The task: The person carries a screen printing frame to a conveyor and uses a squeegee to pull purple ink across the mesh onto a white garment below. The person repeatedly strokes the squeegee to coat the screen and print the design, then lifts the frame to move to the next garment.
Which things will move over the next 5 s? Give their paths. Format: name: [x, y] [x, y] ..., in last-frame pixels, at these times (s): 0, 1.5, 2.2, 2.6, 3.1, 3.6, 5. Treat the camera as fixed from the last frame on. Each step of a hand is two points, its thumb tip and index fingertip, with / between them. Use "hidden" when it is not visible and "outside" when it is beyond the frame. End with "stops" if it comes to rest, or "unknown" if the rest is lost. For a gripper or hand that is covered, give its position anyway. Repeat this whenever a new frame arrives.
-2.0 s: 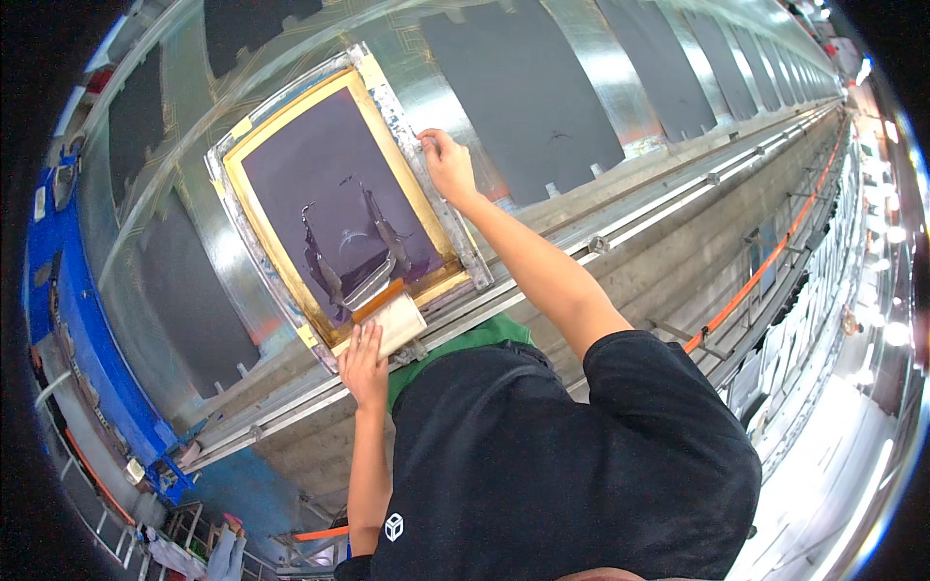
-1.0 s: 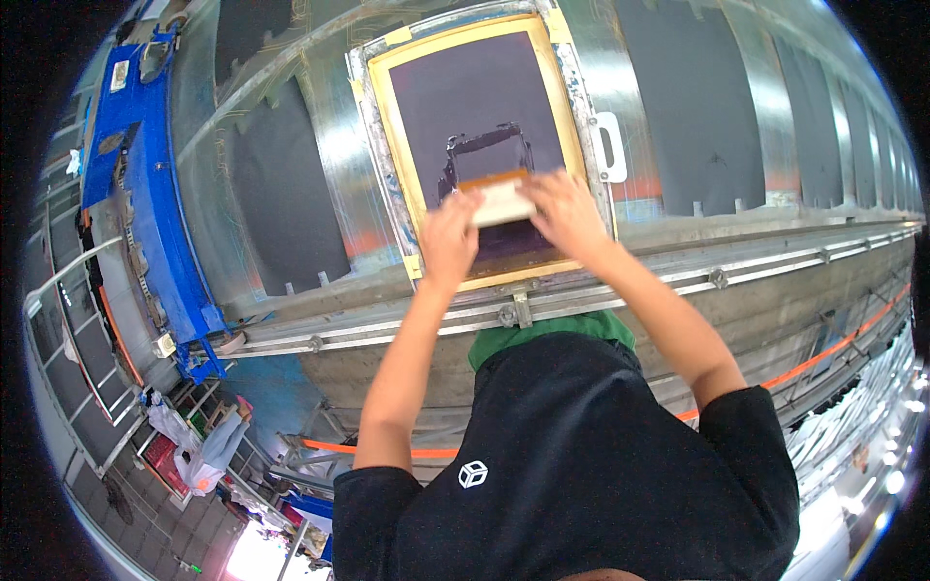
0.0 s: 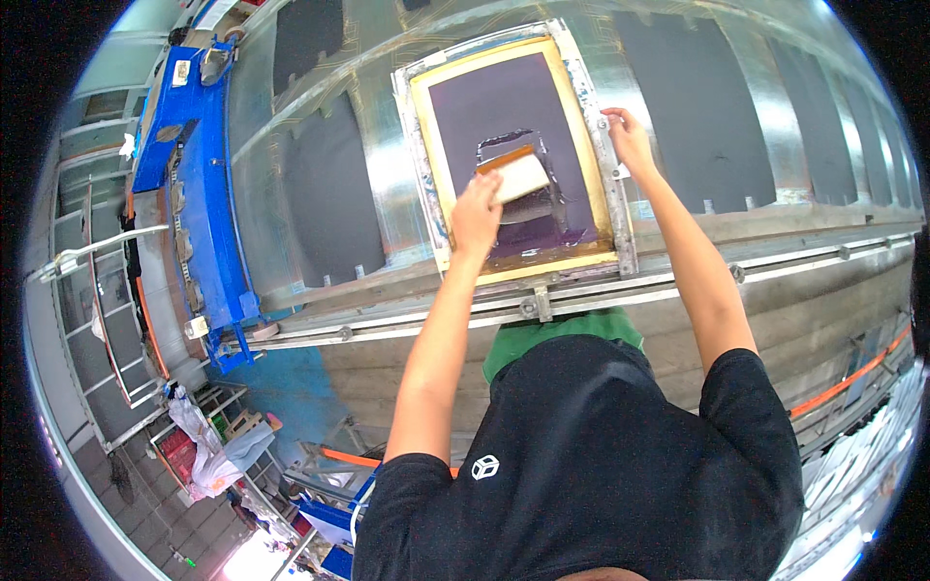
screen printing frame with purple mesh: [510, 153] [333, 220] [333, 220] [333, 220] [352, 211] [333, 211] [211, 382]
wooden squeegee with orange blade: [514, 174] [338, 224] [335, 216] [355, 275] [347, 225] [344, 280] [231, 425]
left hand: [495, 203]/[498, 178] [333, 242]/[333, 225] [323, 231]/[326, 217] [342, 288]/[347, 271] [338, 248]/[337, 230] [335, 299]/[328, 287] [227, 436]/[238, 427]
right hand: [609, 116]/[604, 112] [358, 228]/[347, 203] [356, 221]/[345, 207] [377, 286]/[366, 268] [414, 174]/[421, 164] [405, 167]/[412, 163] [194, 350]/[189, 337]

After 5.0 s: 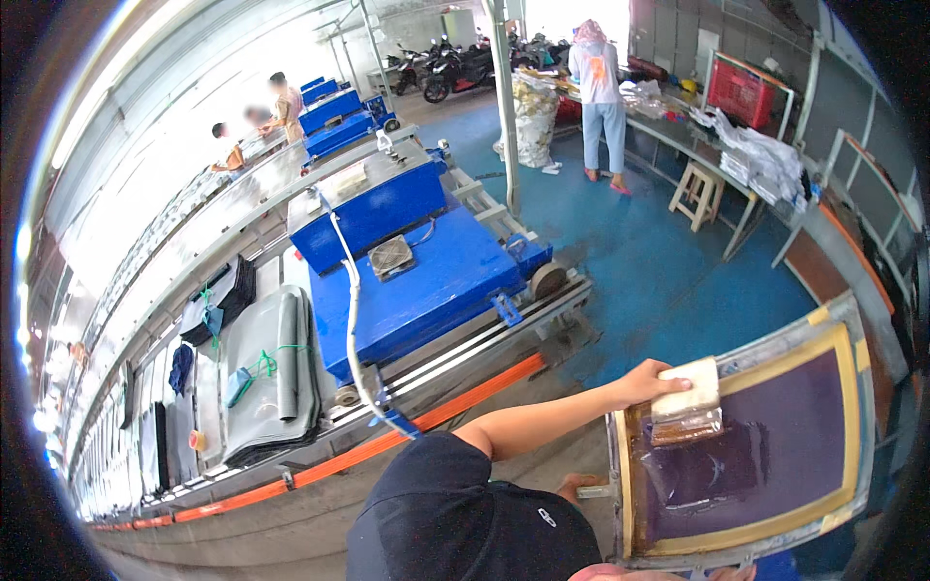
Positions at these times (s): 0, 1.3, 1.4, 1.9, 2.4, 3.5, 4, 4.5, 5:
screen printing frame with purple mesh: [741, 447] [807, 368] [826, 392] [866, 415] [871, 493] hidden hidden hidden hidden
wooden squeegee with orange blade: [686, 399] [765, 319] [794, 341] [848, 372] [878, 438] hidden hidden hidden hidden
left hand: [687, 381]/[676, 381] [776, 309]/[764, 316] [804, 331]/[793, 338] [859, 370]/[849, 377] [885, 437]/[877, 441] unknown
right hand: [742, 560]/[754, 563] [813, 418]/[812, 420] [829, 438]/[827, 439] [865, 455]/[863, 456] unknown

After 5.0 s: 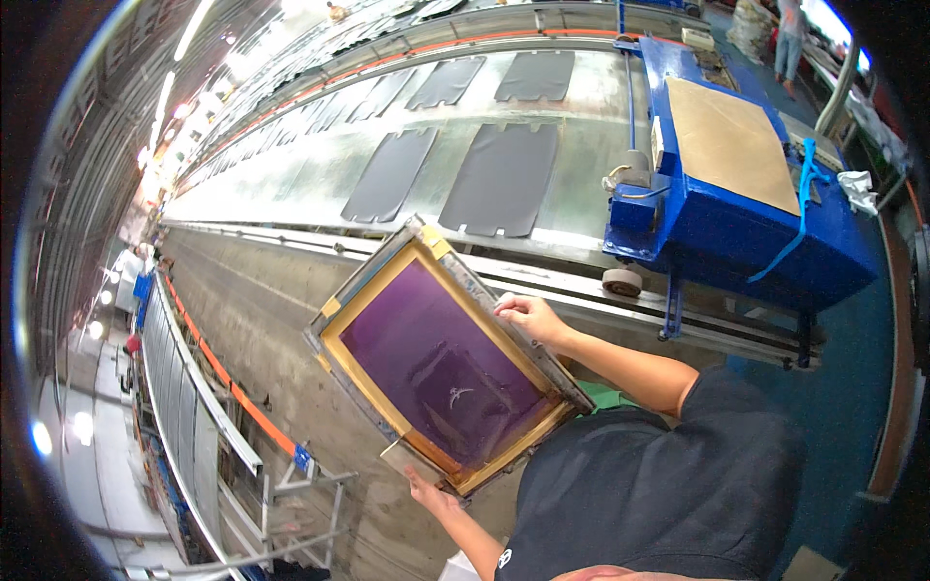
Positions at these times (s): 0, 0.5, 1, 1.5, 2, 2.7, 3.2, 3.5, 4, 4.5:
screen printing frame with purple mesh: [443, 360] [460, 229] [517, 202] [514, 203] [516, 216] stops
wooden squeegee with orange blade: [420, 462] [394, 297] [443, 216] [445, 219] [479, 231] [503, 207] [505, 226] [505, 213] [498, 246] [506, 205]
left hand: [404, 468]/[410, 464] [381, 293]/[393, 294] [428, 207]/[444, 218] [434, 210]/[445, 221] [466, 235]/[468, 227] [489, 210]/[498, 202] [486, 228]/[498, 222] [485, 217]/[497, 208] [478, 248]/[490, 239] [486, 220]/[497, 203]
right hand: [500, 314]/[495, 315] [536, 206]/[543, 189] [590, 192]/[595, 184] [584, 200]/[591, 193] [580, 206]/[589, 199] [565, 200]/[575, 184] [518, 239]/[516, 222] [522, 224]/[519, 208] [512, 261]/[513, 242] [581, 200]/[585, 198]

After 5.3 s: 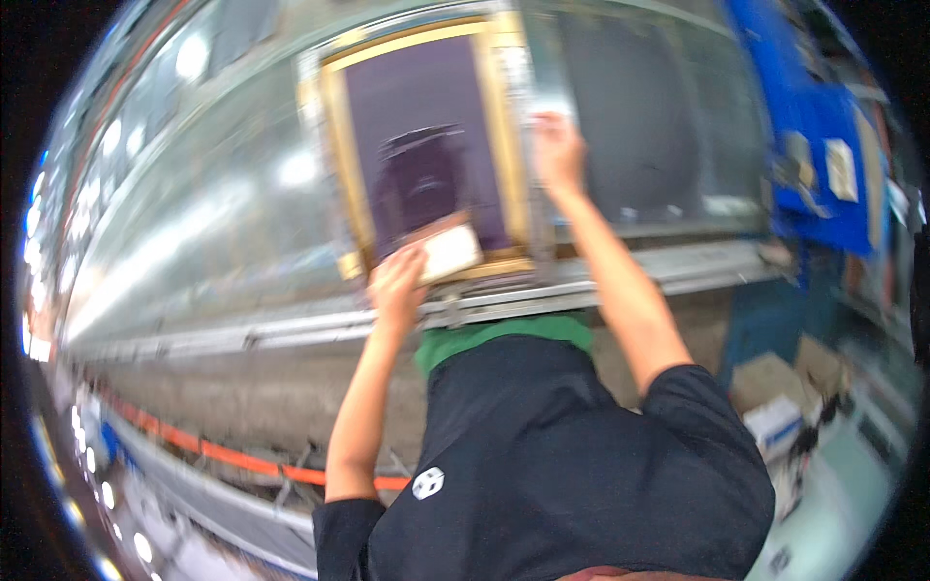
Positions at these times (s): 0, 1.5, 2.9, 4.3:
screen printing frame with purple mesh: [424, 145] [399, 165] [414, 159] [146, 287]
wooden squeegee with orange blade: [443, 248] [406, 191] [402, 165] [159, 340]
left hand: [421, 285]/[425, 251] [376, 211]/[393, 193] [382, 186]/[389, 160] [151, 352]/[160, 338]
right hand: [542, 119]/[539, 117] [441, 208]/[427, 183] [515, 132]/[525, 120] [155, 236]/[158, 218]

